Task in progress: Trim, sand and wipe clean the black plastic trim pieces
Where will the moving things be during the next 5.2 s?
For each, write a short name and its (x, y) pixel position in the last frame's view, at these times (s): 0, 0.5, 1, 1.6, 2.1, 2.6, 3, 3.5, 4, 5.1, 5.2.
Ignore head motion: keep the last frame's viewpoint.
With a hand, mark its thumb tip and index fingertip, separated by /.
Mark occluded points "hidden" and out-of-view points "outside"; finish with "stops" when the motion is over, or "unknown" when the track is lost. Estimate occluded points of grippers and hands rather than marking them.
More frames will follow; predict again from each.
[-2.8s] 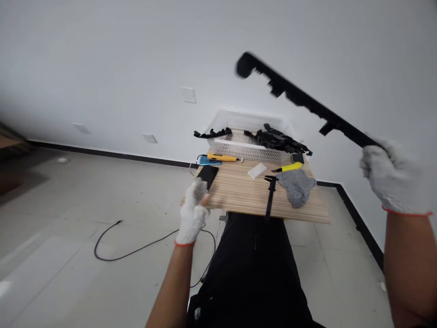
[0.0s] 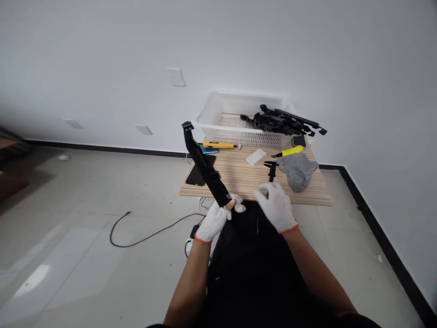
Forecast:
long black plastic trim piece: (206, 169) (228, 177) (232, 177) (238, 176) (238, 176) (238, 176) (239, 177) (233, 183) (237, 183) (237, 174) (237, 174)
black caliper: (272, 175) (271, 177) (270, 157) (264, 150) (258, 142) (257, 146) (258, 146) (251, 168) (250, 170) stops
left hand: (237, 199)/(238, 202) (235, 201)/(241, 206) (239, 202)/(244, 209) (243, 205)/(247, 214) (244, 206)/(247, 215) (244, 205)/(247, 215) (248, 212)/(248, 219) (242, 219)/(244, 229) (242, 219)/(245, 228) (245, 218)/(246, 224) (245, 218)/(246, 224)
right hand: (255, 193)/(258, 192) (272, 185)/(273, 186) (278, 159)/(279, 174) (264, 155)/(276, 163) (264, 150)/(274, 154) (263, 150)/(272, 150) (258, 152)/(274, 153) (257, 168)/(266, 171) (258, 172)/(262, 155) stops

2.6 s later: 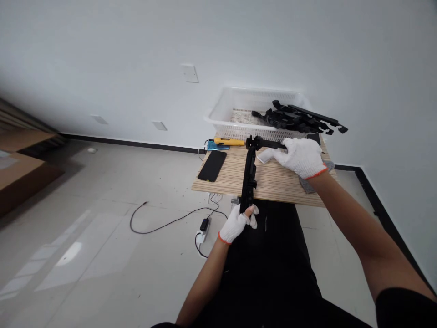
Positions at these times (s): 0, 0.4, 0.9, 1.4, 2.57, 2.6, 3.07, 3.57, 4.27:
long black plastic trim piece: (249, 174) (250, 175) (244, 180) (248, 181) (248, 172) (248, 172) (248, 172) (244, 172) (244, 166)
black caliper: (271, 144) (272, 144) (264, 167) (263, 169) (266, 171) (266, 171) (264, 172) (282, 153) (250, 165)
left hand: (255, 204)/(257, 214) (258, 211)/(257, 218) (251, 218)/(253, 227) (252, 217)/(254, 227) (255, 217)/(256, 222) (255, 217)/(256, 222) (255, 218)/(256, 222) (255, 218)/(256, 221) (258, 207)/(258, 202)
right hand: (277, 149)/(286, 149) (271, 150)/(288, 152) (269, 167)/(279, 170) (270, 170)/(274, 154) (271, 173)/(278, 154) (271, 173)/(278, 154) (273, 174)/(273, 155) (272, 168)/(273, 158) (250, 176)/(250, 169)

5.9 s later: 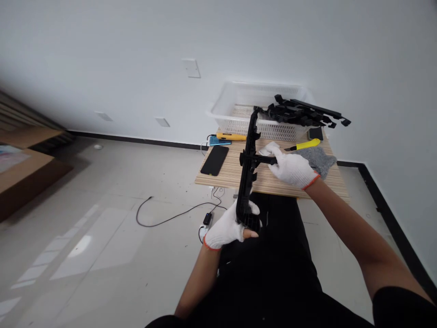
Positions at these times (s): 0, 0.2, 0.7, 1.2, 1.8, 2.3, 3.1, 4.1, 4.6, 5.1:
long black plastic trim piece: (249, 165) (249, 164) (249, 162) (248, 162) (248, 159) (247, 152) (246, 150) (245, 145) (248, 135) (247, 127)
black caliper: (264, 159) (264, 159) (263, 164) (262, 166) (264, 166) (258, 174) (276, 163) (273, 168) stops
yellow and black utility knife: (305, 145) (305, 145) (305, 145) (305, 145) (305, 145) (305, 145) (305, 145) (298, 144) (305, 158) (294, 159)
left hand: (258, 237)/(253, 211) (257, 233)/(255, 207) (256, 224)/(254, 202) (255, 222)/(252, 195) (255, 215)/(254, 195) (254, 204)/(254, 190) (255, 200)/(253, 190) (252, 187)/(246, 176) (255, 160)/(248, 152) (263, 164)/(256, 150)
right hand: (272, 163)/(272, 148) (269, 164)/(276, 142) (274, 168)/(275, 143) (275, 168)/(274, 144) (273, 169)/(276, 145) (267, 175)/(263, 154) (286, 167)/(288, 165) (305, 142)/(301, 142) (305, 158)/(301, 163) (280, 168)/(282, 165)

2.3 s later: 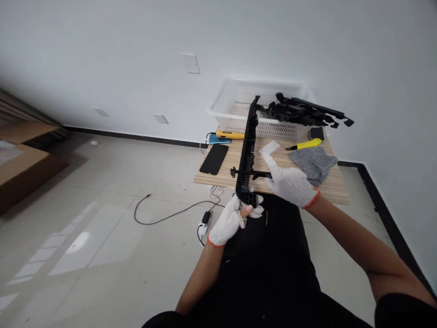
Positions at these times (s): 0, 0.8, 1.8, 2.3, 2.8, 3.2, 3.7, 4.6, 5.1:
long black plastic trim piece: (247, 151) (246, 149) (245, 144) (248, 133) (247, 126) (255, 128) (255, 130) (262, 124) (269, 121)
black caliper: (258, 174) (277, 162) (273, 167) stops
yellow and black utility knife: (305, 145) (305, 145) (299, 143) (306, 158) (295, 159) (266, 154) (269, 155) (275, 156) (282, 173)
left hand: (254, 205)/(254, 190) (255, 200)/(253, 190) (252, 187)/(246, 176) (256, 160)/(248, 152) (263, 163)/(256, 149) (256, 164)/(259, 164) (224, 156)/(217, 149) (261, 170)/(257, 158) (253, 155)/(255, 159)
right hand: (267, 175)/(264, 154) (286, 167)/(289, 165) (306, 142)/(302, 142) (306, 158)/(301, 163) (281, 168)/(282, 164) (257, 163)/(257, 159) (258, 164)/(258, 158) (267, 163)/(267, 160) (281, 179)/(284, 180)

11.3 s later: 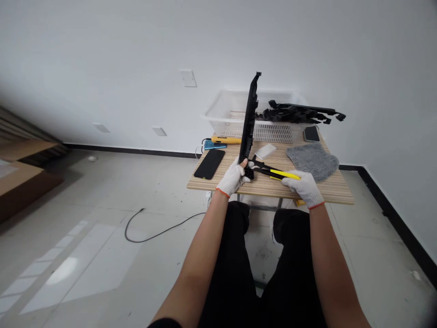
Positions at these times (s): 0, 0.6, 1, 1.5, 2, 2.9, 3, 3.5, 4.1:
long black plastic trim piece: (249, 123) (248, 123) (248, 123) (249, 124) (249, 125) (249, 137) (249, 137) (249, 139) (250, 142)

